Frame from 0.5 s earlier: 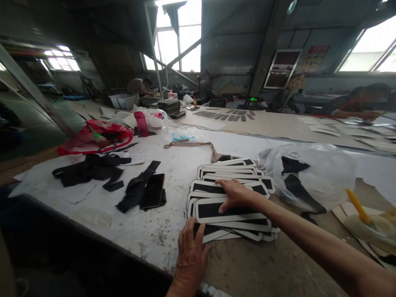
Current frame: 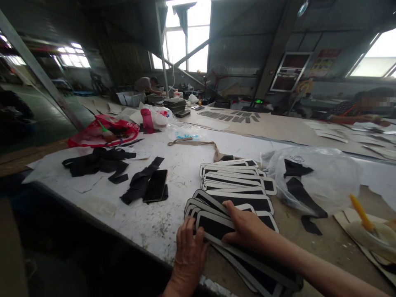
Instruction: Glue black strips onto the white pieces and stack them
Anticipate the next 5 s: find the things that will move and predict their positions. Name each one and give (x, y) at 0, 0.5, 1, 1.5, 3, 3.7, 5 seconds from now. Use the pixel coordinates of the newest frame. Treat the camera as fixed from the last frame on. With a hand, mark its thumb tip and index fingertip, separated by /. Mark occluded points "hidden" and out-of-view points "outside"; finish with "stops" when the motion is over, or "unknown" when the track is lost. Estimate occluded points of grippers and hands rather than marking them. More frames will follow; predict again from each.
stack of white pieces with black strips: (238, 241) (209, 235) (224, 248) (231, 246) (219, 259) (239, 233) (242, 244)
left hand: (201, 238)/(203, 229) (189, 248)/(163, 220) (199, 260)/(188, 228) (208, 236)/(196, 207) (193, 267)/(186, 245) (219, 239)/(209, 219) (210, 249)/(213, 229)
right hand: (228, 238)/(223, 205) (222, 246)/(208, 223) (267, 273)/(256, 239) (249, 262)/(236, 216) (253, 263)/(252, 249) (268, 244)/(268, 226) (277, 261)/(274, 242)

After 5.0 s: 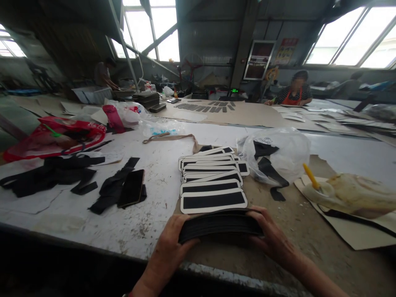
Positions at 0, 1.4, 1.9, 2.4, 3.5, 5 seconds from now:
stack of white pieces with black strips: (220, 225) (136, 280) outside hidden outside outside
left hand: (190, 237)/(190, 219) outside/(123, 292) unknown
right hand: (250, 231)/(246, 217) (142, 262)/(125, 279) outside unknown

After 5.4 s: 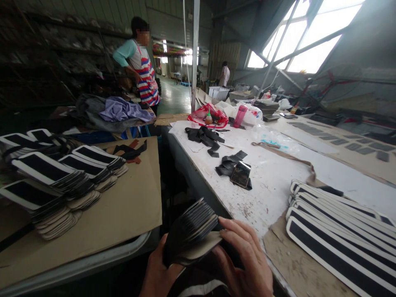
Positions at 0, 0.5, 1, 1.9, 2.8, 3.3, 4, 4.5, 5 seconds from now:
stack of white pieces with black strips: (193, 236) (192, 234) (191, 236) (192, 240) (194, 240) (194, 240) (195, 242) (199, 241) (200, 241)
right hand: (220, 247)/(220, 234) (220, 241)/(220, 232) (216, 243)/(221, 231) (223, 246)/(222, 231) (222, 246)/(221, 231) (221, 247)/(222, 222) (223, 248)/(224, 225) (226, 251)/(227, 226) (228, 251)/(227, 215)

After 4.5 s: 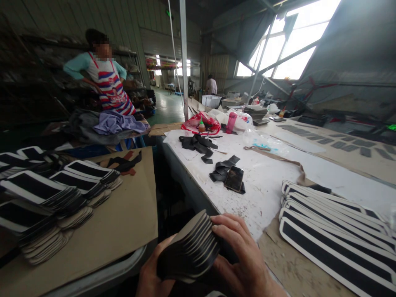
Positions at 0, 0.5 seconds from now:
right hand: (213, 255)/(213, 230) (215, 254)/(212, 220)

